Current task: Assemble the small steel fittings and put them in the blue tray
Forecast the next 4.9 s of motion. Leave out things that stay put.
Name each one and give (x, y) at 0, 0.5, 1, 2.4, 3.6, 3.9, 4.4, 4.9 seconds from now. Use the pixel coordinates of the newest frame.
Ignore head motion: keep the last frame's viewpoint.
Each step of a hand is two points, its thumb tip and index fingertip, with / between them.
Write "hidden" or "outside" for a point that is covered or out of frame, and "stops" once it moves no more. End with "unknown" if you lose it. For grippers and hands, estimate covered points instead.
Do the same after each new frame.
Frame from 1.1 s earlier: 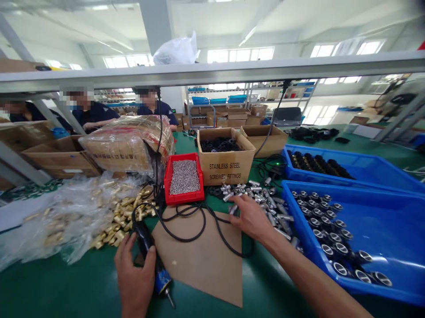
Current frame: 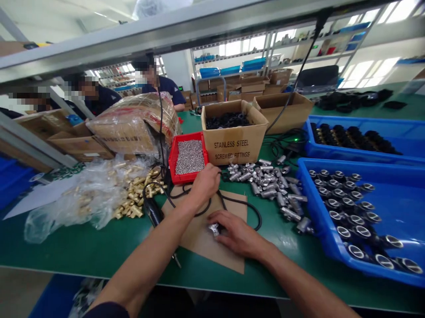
small steel fitting: (214, 229) (205, 231) (205, 233) (201, 234) stops
black plastic collar: (218, 173) (195, 230) (204, 231) (198, 233) stops
left hand: (218, 176)/(220, 174) (190, 232)/(197, 225) (195, 232)/(204, 225) (200, 240)/(202, 229) stops
right hand: (218, 239)/(208, 227) (205, 236)/(206, 227) (208, 245)/(200, 215) (196, 185)/(190, 176) (205, 223)/(204, 223) (202, 233)/(202, 232) (200, 235)/(205, 227) (187, 163)/(187, 161)

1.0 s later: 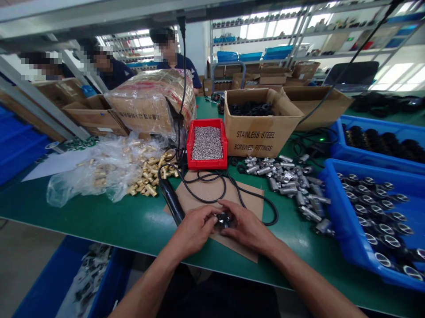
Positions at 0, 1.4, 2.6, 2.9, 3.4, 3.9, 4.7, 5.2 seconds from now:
black plastic collar: (224, 218) (216, 219) stops
left hand: (215, 218)/(225, 213) (218, 226)/(220, 216) stops
right hand: (225, 232)/(219, 203) (217, 172)/(211, 162) (225, 211)/(223, 211) (221, 219)/(221, 219) (221, 221)/(224, 214) (206, 148)/(205, 147) (204, 162)/(209, 163) (223, 210)/(222, 211)

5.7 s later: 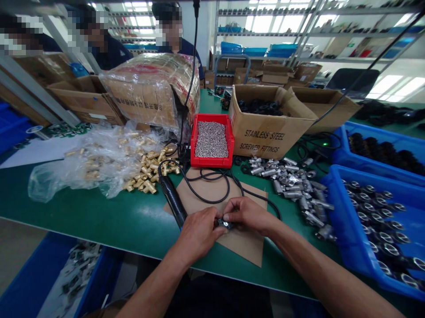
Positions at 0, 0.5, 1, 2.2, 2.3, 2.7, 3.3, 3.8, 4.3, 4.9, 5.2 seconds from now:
black electric screwdriver: (174, 202) (174, 202) (174, 202) (174, 202) (174, 202) (174, 202) (177, 206) (186, 185) (195, 200) (192, 213) (191, 213)
black plastic collar: (220, 223) (222, 222) (222, 222) (218, 223) (219, 220) (222, 219) (231, 222) (232, 222) stops
left hand: (223, 229)/(221, 223) (224, 230)/(223, 221) (224, 226)/(224, 221) (220, 227)/(219, 222) (221, 226)/(220, 222) (221, 227)/(222, 221) (186, 199)/(163, 185) (221, 198)/(208, 169) (232, 205)/(224, 185) (237, 211)/(232, 195) (238, 210)/(234, 194)
right hand: (222, 218)/(226, 217) (210, 154)/(209, 151) (204, 142)/(205, 137) (223, 227)/(222, 221) (223, 226)/(222, 217) (225, 227)/(223, 216) (224, 234)/(223, 221) (224, 236)/(222, 220) (225, 234)/(222, 220) stops

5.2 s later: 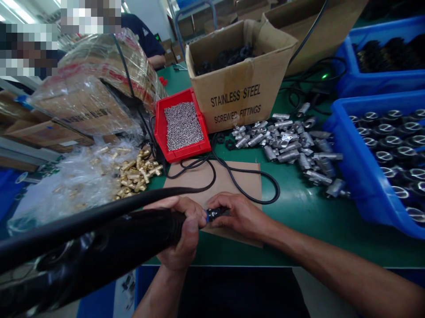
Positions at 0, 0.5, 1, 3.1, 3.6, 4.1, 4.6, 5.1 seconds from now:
black electric screwdriver: (113, 247) (129, 221) (141, 214) hidden hidden (156, 219) (145, 222) (145, 222)
small steel fitting: (215, 213) (216, 214) (216, 212) outside hidden hidden hidden hidden
black plastic collar: (220, 211) (221, 212) (221, 210) outside hidden hidden hidden hidden
small steel fitting: hidden hidden hidden hidden hidden (287, 151) (217, 220) (227, 224)
left hand: (193, 213)/(177, 198) (189, 201)/(171, 186) (194, 199)/(178, 185) unknown
right hand: (211, 227)/(207, 215) (212, 228)/(207, 213) (212, 227)/(207, 212) outside outside (295, 160)/(289, 157) (216, 226)/(209, 213) (227, 232)/(214, 222)

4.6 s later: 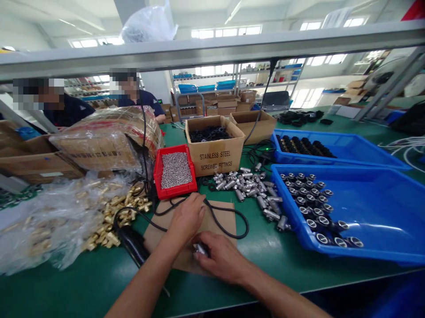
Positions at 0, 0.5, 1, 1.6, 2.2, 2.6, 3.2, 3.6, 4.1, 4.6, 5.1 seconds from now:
small steel fitting: (201, 250) (209, 252) (207, 247) (209, 245) (206, 248) (204, 249) stops
black plastic collar: hidden hidden (218, 198) (212, 194) (190, 248) (202, 251) stops
left hand: (202, 207)/(205, 199) (217, 195)/(214, 190) (208, 198)/(209, 196) (211, 197)/(212, 197) (185, 250)/(190, 247) (194, 247)/(201, 244) (202, 259)/(205, 242) (205, 257)/(206, 246) stops
right hand: (199, 255)/(194, 244) (208, 261)/(198, 252) (205, 258)/(200, 247) (212, 255)/(205, 239) (203, 255)/(199, 244) (207, 265)/(197, 235) (205, 267)/(194, 228) (210, 187)/(203, 182) (209, 182)/(203, 177) (210, 183)/(212, 180) (202, 189)/(201, 183)

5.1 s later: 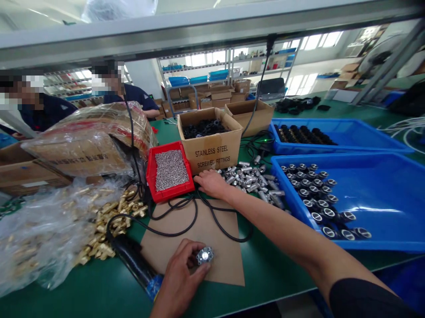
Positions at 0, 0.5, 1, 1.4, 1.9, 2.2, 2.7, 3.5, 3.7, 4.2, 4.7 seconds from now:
left hand: (206, 263)/(208, 251) (210, 260)/(207, 248) stops
right hand: (200, 189)/(198, 182) (199, 186)/(202, 184) (201, 183)/(198, 180) (201, 186)/(198, 179) (202, 183)/(200, 178) (205, 181)/(200, 178) (205, 185)/(199, 183) (197, 172)/(193, 165) (193, 170)/(184, 165) (188, 192)/(194, 180) (197, 191)/(196, 181)

